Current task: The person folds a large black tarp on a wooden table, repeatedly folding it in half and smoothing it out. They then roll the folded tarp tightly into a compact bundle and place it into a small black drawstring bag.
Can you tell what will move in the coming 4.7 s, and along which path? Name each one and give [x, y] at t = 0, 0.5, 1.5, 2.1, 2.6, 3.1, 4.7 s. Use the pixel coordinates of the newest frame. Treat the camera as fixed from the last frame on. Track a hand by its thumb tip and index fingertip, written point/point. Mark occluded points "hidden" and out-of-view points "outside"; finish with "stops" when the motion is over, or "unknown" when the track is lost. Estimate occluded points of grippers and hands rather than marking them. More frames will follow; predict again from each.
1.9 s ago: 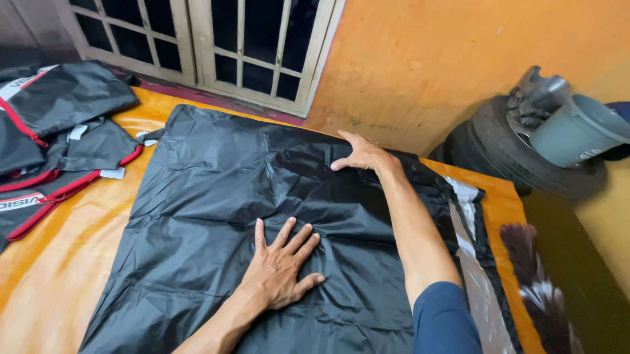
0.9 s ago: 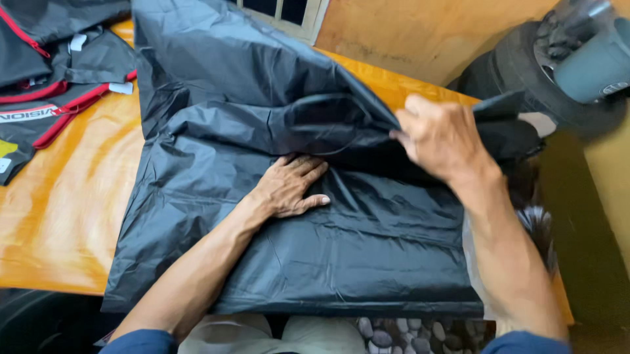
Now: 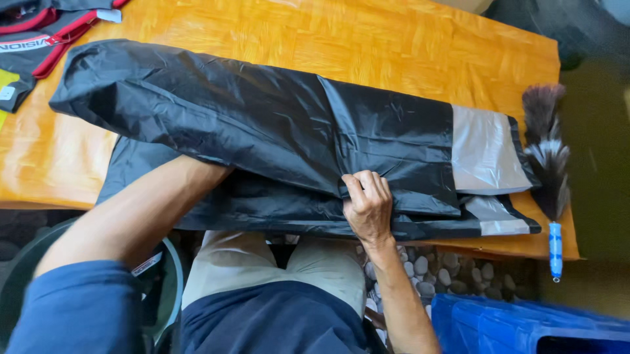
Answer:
black tarp with silver band: [300, 148] [309, 153] [314, 121] [303, 122] [305, 114] [314, 121] [331, 128]
left hand: [318, 220]/[309, 193] [325, 239]/[338, 218] [337, 206]/[333, 183] [340, 191]/[327, 173] [342, 187]/[328, 176] [341, 174]/[338, 165] [83, 127]/[48, 89]
right hand: [358, 187]/[345, 183] [359, 196]/[343, 193] [358, 169]/[348, 162] [364, 171]/[350, 158] [368, 165]/[356, 152] [355, 177]/[346, 171] [351, 196]/[333, 175]

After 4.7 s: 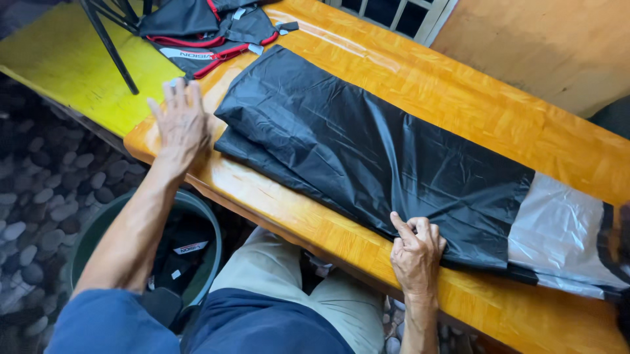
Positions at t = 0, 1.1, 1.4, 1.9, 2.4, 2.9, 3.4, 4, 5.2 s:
black tarp with silver band: [404, 177] [396, 167] [387, 161] [386, 164] [384, 162] [387, 168] [399, 168] [402, 180] [396, 176]
left hand: [213, 122]/[204, 90] [237, 146]/[195, 128] [237, 149]/[230, 122] [234, 148]/[231, 127] [223, 124]/[217, 122] [238, 131]/[222, 144] [229, 152]/[216, 136] [397, 246]/[417, 207] [389, 251]/[416, 201]
right hand: [403, 247]/[391, 220] [410, 248]/[397, 222] [411, 246]/[398, 221] [414, 248]/[399, 223] [413, 246]/[400, 221] [413, 249]/[399, 227] [391, 250]/[403, 240] [425, 261]/[443, 238] [524, 181]/[555, 178]

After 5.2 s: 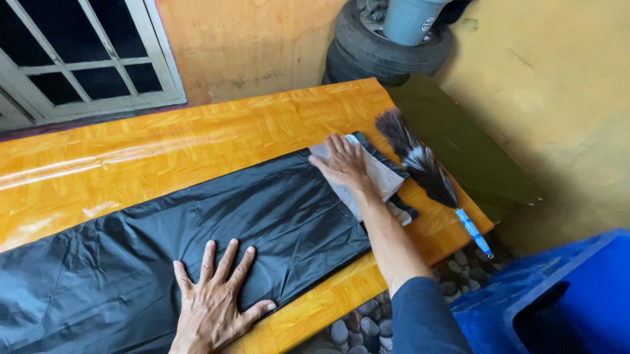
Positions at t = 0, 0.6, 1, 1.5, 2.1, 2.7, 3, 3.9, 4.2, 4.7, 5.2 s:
left hand: [276, 312]/[254, 255] [272, 311]/[254, 255] [269, 313]/[247, 256] [276, 317]/[250, 260] [175, 236]/[120, 225] [110, 252]/[19, 268] [101, 251]/[3, 271] [81, 255]/outside [179, 231]/[137, 207] [175, 255]/[122, 234] [78, 263]/[6, 263]
right hand: [313, 163]/[327, 142] [255, 259]/[256, 203] [314, 230]/[321, 197] [206, 225]/[211, 198] [207, 230]/[215, 200] stops

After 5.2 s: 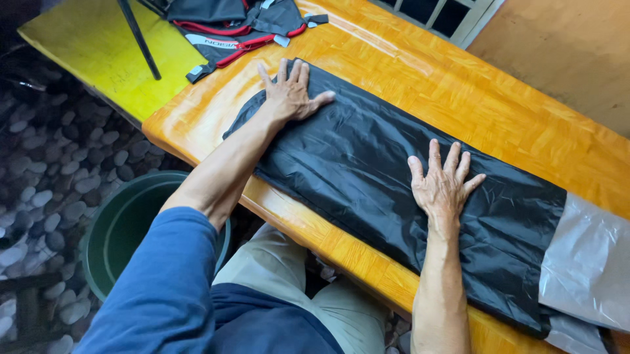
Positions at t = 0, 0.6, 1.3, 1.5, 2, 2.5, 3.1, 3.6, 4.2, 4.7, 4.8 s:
left hand: [342, 102]/[313, 69] [385, 188]/[366, 145] [268, 140]/[232, 117] [367, 151]/[350, 99] [364, 136]/[334, 92] [361, 128]/[331, 83] [382, 184]/[379, 129] [380, 184]/[378, 128] [379, 183]/[376, 125] [370, 181]/[365, 125] [364, 180]/[359, 126]
right hand: [413, 165]/[436, 148] [414, 164]/[437, 146] [411, 165]/[433, 148] [412, 162]/[435, 146] [417, 168]/[440, 154] [410, 164]/[436, 145] [524, 205]/[559, 199] [467, 263]/[504, 243] [578, 331]/[609, 333] [425, 177]/[452, 149] [441, 178]/[465, 159]

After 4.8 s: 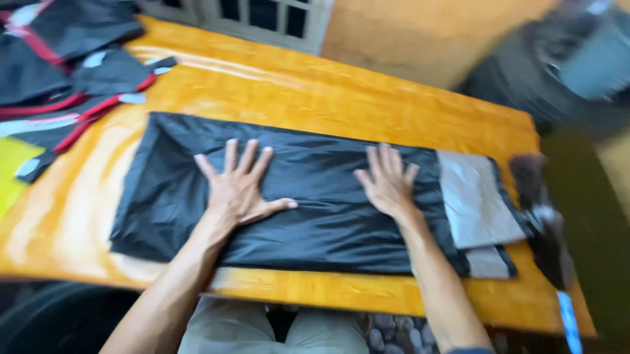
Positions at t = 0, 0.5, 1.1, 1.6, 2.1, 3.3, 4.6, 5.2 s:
feather duster with blue handle: [548, 241] [548, 241] [548, 241] [548, 241] [548, 241] [548, 241] [536, 257] [317, 211]
left hand: [296, 208]/[272, 157] [300, 213]/[277, 159] [239, 167]/[193, 142] [313, 210]/[305, 173] [326, 233]/[333, 206] [325, 257]/[333, 229] [326, 286]/[341, 250] [332, 292]/[336, 257]
right hand: [361, 179]/[374, 155] [319, 160]/[335, 137] [314, 163]/[332, 140] [314, 161]/[333, 137] [324, 156]/[338, 133] [387, 271]/[373, 247] [532, 328]/[541, 290] [378, 243]/[361, 218]

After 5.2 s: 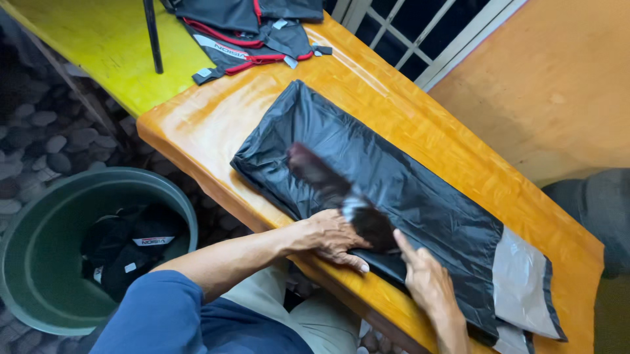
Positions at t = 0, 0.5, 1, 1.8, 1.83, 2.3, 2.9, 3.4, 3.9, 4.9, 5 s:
black tarp with silver band: [394, 211] [394, 211] [394, 211] [394, 211] [394, 211] [394, 211] [400, 218] [451, 237] [382, 224] [363, 210] [359, 211]
feather duster with blue handle: [362, 214] [333, 151] [379, 177] outside outside outside outside outside outside [478, 242] [402, 229]
left hand: [367, 277]/[375, 254] [364, 274]/[382, 249] [366, 282]/[386, 258] [360, 281]/[387, 246] [359, 281]/[386, 246] [360, 278]/[390, 246] [358, 264]/[383, 232] [411, 186]/[420, 177] [387, 178]/[393, 174] [401, 170]/[403, 167] [401, 177]/[403, 168]
right hand: [413, 261]/[406, 233] [370, 201]/[362, 182] [390, 238]/[392, 211] outside outside [437, 289]/[434, 270] [455, 289]/[450, 287] [586, 292]/[569, 276] [455, 225]/[457, 212] [472, 335]/[486, 301] [426, 327]/[424, 280]

